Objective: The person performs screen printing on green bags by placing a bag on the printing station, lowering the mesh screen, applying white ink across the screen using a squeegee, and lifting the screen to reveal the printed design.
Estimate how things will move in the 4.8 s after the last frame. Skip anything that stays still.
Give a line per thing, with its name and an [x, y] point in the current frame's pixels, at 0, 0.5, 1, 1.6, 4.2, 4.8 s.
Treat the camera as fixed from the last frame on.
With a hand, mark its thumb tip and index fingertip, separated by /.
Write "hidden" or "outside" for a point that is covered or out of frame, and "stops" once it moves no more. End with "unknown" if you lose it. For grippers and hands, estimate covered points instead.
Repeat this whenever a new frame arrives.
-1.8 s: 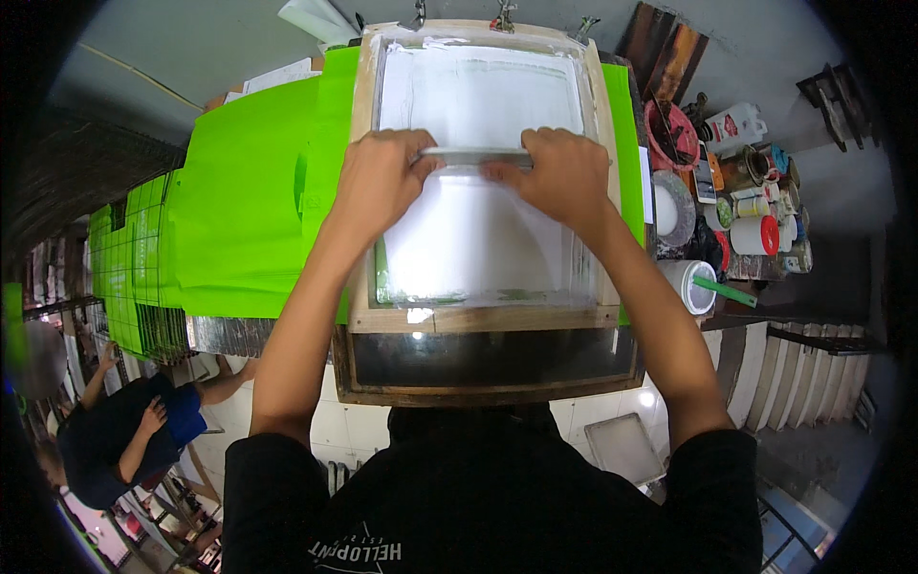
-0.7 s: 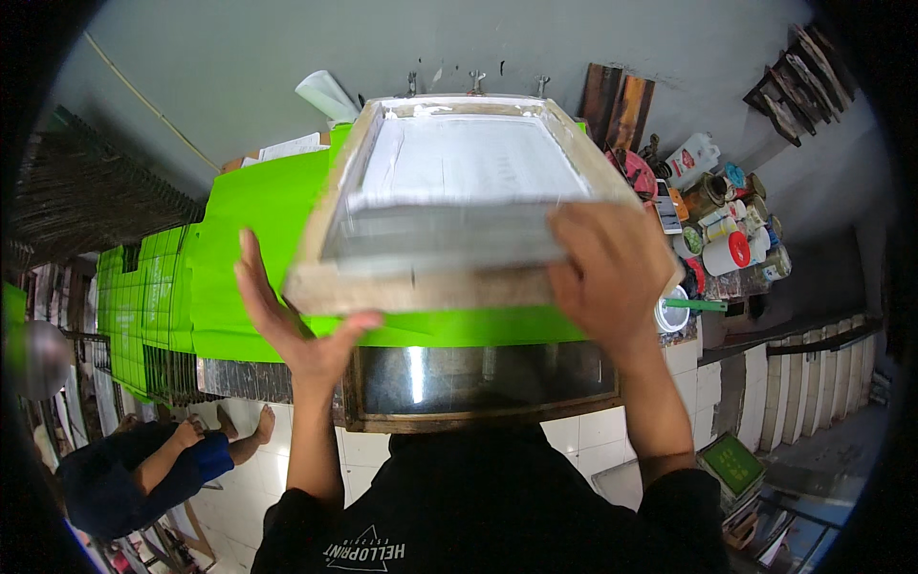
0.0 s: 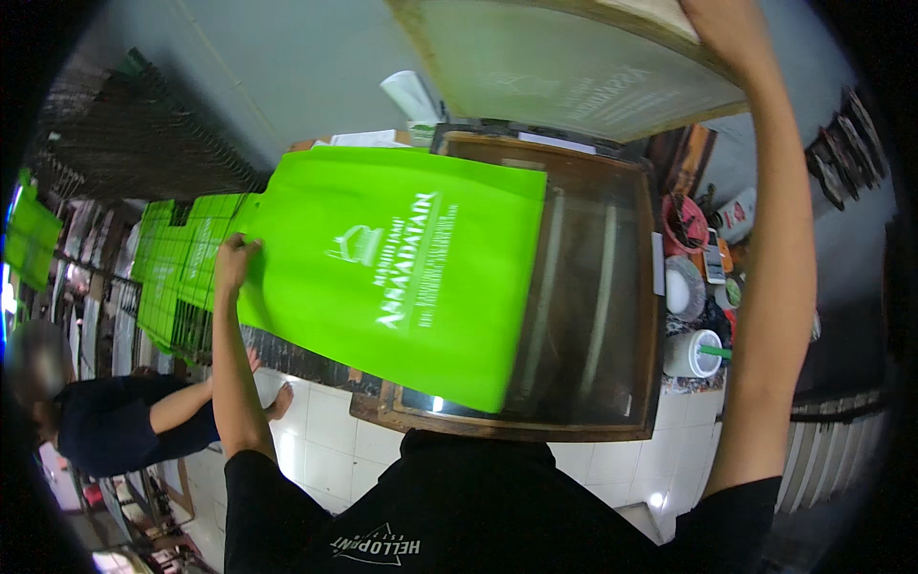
wooden mesh printing screen: [581, 57] [571, 64] [584, 59] [584, 59] [546, 220] [532, 245]
metal squeegee: hidden hidden hidden hidden [548, 236] [516, 334]
green tote bag: [394, 273] [211, 290] [211, 290] [211, 290] hidden hidden
green tote bag: [331, 237] [331, 237] [324, 248] [351, 235] [518, 258] [518, 258]
left hand: [257, 241]/[248, 239] [382, 353]/[385, 323] [395, 313]/[396, 296] [428, 301]/[431, 301] [496, 330]/[506, 347] [506, 372]/[506, 382]
right hand: outside outside outside outside [599, 268]/[612, 264] [539, 343]/[558, 336]

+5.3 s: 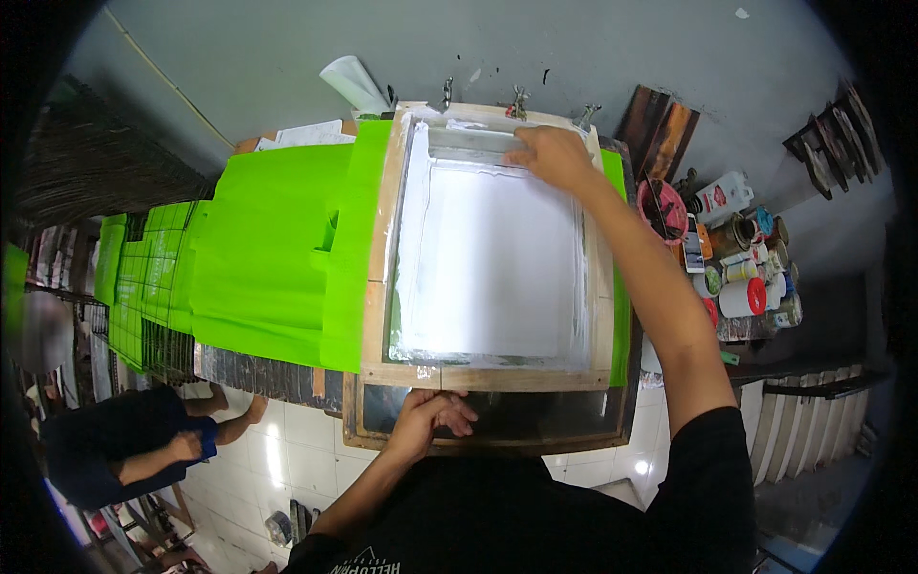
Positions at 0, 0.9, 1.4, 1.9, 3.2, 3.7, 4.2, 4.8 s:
wooden mesh printing screen: [495, 247] [488, 252] [488, 252] [491, 249] [541, 41] [541, 38] [542, 35] [529, 42]
metal squeegee: [485, 143] [479, 170] [470, 308] [476, 348] hidden hidden hidden hidden
green tote bag: [473, 251] [473, 251] [473, 251] [473, 251] [231, 321] [142, 491] stops
green tote bag: [270, 251] [270, 251] [270, 251] [270, 251] hidden [277, 256] [276, 248] [386, 284]
left hand: [451, 393]/[465, 396] [454, 178]/[443, 163] [438, 311]/[432, 295] [415, 385]/[380, 325] [192, 248]/[178, 240] [355, 340]/[351, 323] [233, 258]/[238, 260] [498, 395]/[505, 370]
right hand: [508, 161]/[524, 146] [487, 189]/[527, 180] [480, 320]/[526, 307] [514, 369]/[517, 357] outside unknown

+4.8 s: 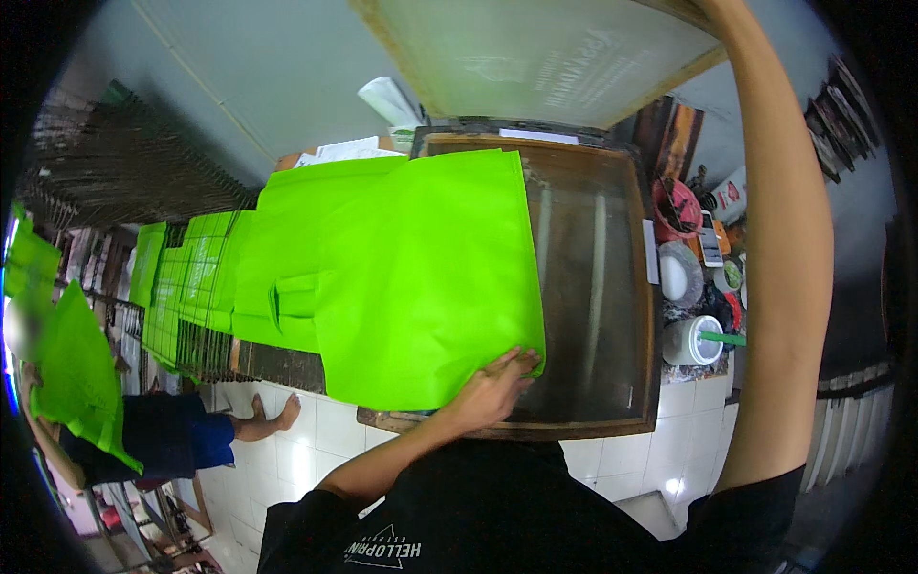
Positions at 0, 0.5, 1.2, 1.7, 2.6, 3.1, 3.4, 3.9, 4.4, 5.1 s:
wooden mesh printing screen: [538, 57] [509, 56] [509, 46] [502, 48] [517, 59] [514, 238] [517, 238] [518, 246] stops
metal squeegee: hidden hidden hidden hidden hidden [510, 308] [501, 330] [503, 139] [496, 133] [505, 225]
green tote bag: [423, 280] [497, 276] [512, 268] [516, 260] [508, 260] stops
left hand: [526, 380]/[532, 356] [612, 386]/[620, 363] [622, 217]/[594, 158] [623, 217]/[583, 153] [634, 170]/[601, 138] [489, 367]/[499, 371] [493, 378]/[500, 370] [478, 379]/[502, 371] [482, 136]/[478, 116] [483, 227]/[474, 217]
right hand: outside outside outside outside outside [556, 317]/[574, 312] [538, 333]/[549, 326] [528, 148]/[537, 136] [512, 153]/[540, 141] [517, 241]/[556, 232]

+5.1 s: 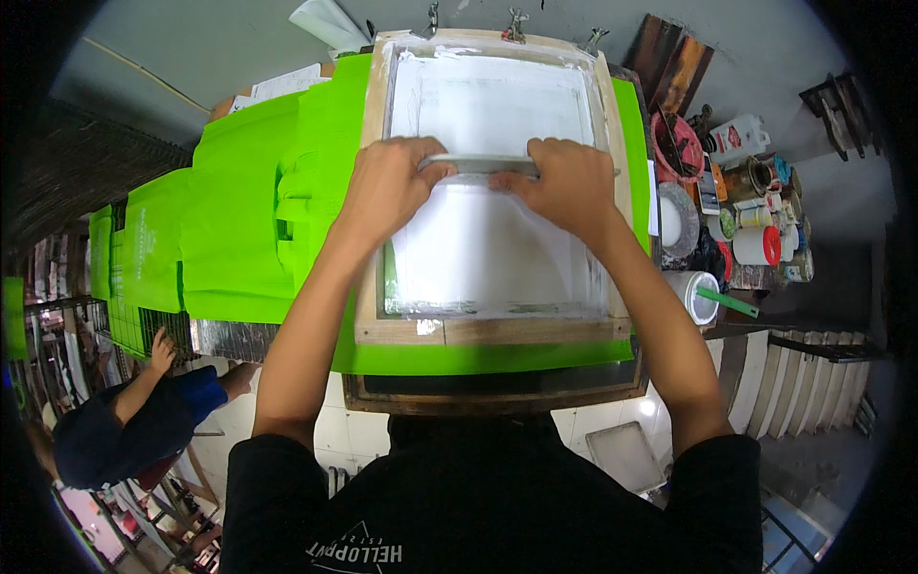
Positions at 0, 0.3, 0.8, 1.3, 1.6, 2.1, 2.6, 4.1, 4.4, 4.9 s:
wooden mesh printing screen: [492, 189] [492, 189] [494, 186] [487, 64] outside outside outside outside outside [503, 157]
metal squeegee: [479, 164] [479, 259] [479, 303] outside hidden hidden hidden hidden hidden [507, 227]
green tote bag: [480, 201] [480, 201] [480, 201] [480, 201] [483, 181] [342, 191] [114, 293] stops
green tote bag: hidden hidden hidden hidden hidden [571, 252] [520, 218] hidden [491, 198] [482, 198]
left hand: [451, 169]/[439, 154] [445, 266]/[435, 248] [433, 344]/[370, 257] [244, 203]/[178, 142] [352, 198]/[301, 180] [216, 179]/[184, 170] [557, 99]/[560, 80] unknown
right hand: [495, 184]/[544, 171] [497, 272]/[542, 257] [520, 314]/[536, 301] outside/[698, 8] unknown

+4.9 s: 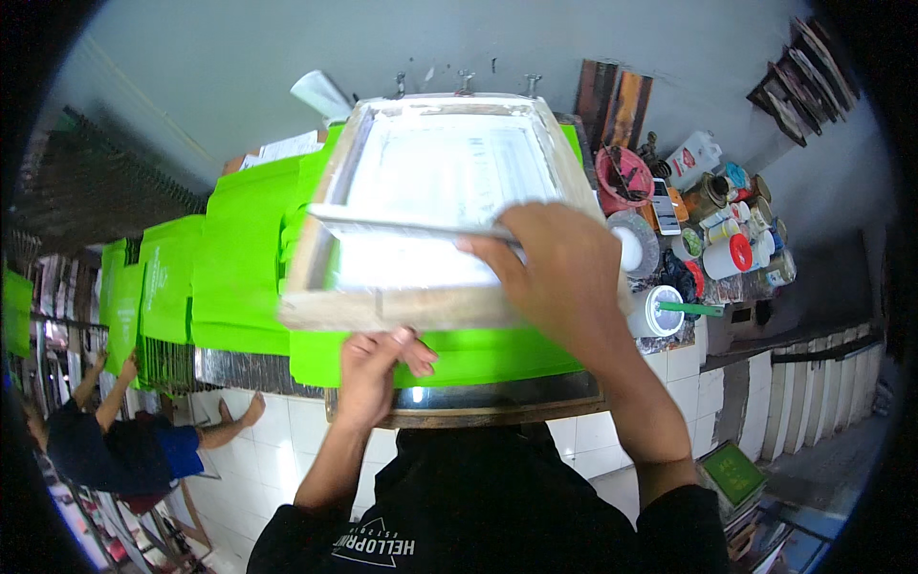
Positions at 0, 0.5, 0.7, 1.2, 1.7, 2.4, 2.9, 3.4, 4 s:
wooden mesh printing screen: [452, 198] [457, 220] [452, 225] [454, 229] [454, 229] [454, 229] [456, 228] [429, 124] [441, 39]
metal squeegee: [423, 230] [435, 310] [428, 233] [434, 111] [433, 145] [433, 273] [437, 319] [391, 23] hidden
green tote bag: [452, 244] [452, 244] [452, 244] [452, 244] [452, 244] [452, 244] [452, 244] [452, 244] [365, 244]
left hand: [403, 329]/[419, 336] [432, 364]/[440, 358] [430, 370]/[439, 362] [421, 350]/[443, 352] [407, 150]/[401, 140] [401, 278]/[395, 267] [397, 358]/[347, 287] [258, 204]/[216, 162] [238, 255]/[223, 255]
right hand: [468, 241]/[508, 234] [459, 310]/[486, 299] [453, 235]/[478, 222] [449, 119]/[474, 100] [446, 159]/[479, 142] [447, 286]/[490, 272] [480, 331]/[484, 318] [486, 43]/[509, 28] outside

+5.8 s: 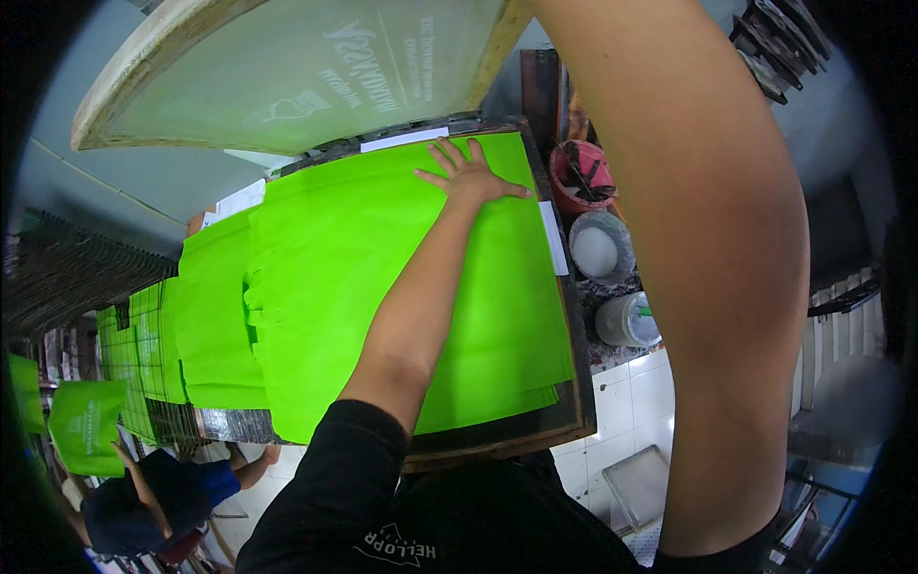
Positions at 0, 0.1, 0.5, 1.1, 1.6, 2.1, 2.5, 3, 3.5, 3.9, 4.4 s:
wooden mesh printing screen: hidden [308, 76] [322, 95] [395, 262] [404, 262] [407, 264] [401, 271] [401, 271] [401, 271] [402, 267] [343, 163]
metal squeegee: hidden hidden [181, 30] [375, 335] [379, 333] [359, 157] [352, 164] [372, 229] [388, 364] [395, 374] [235, 113]
left hand: [526, 195]/[466, 138] [525, 192]/[465, 136] [510, 160]/[469, 130] [402, 409]/[415, 406] [405, 425]/[414, 411] [382, 421]/[413, 416] [318, 186]/[304, 164] [343, 241]/[333, 230] [354, 375]/[345, 366] [364, 410]/[295, 357] [227, 292]/[218, 270]

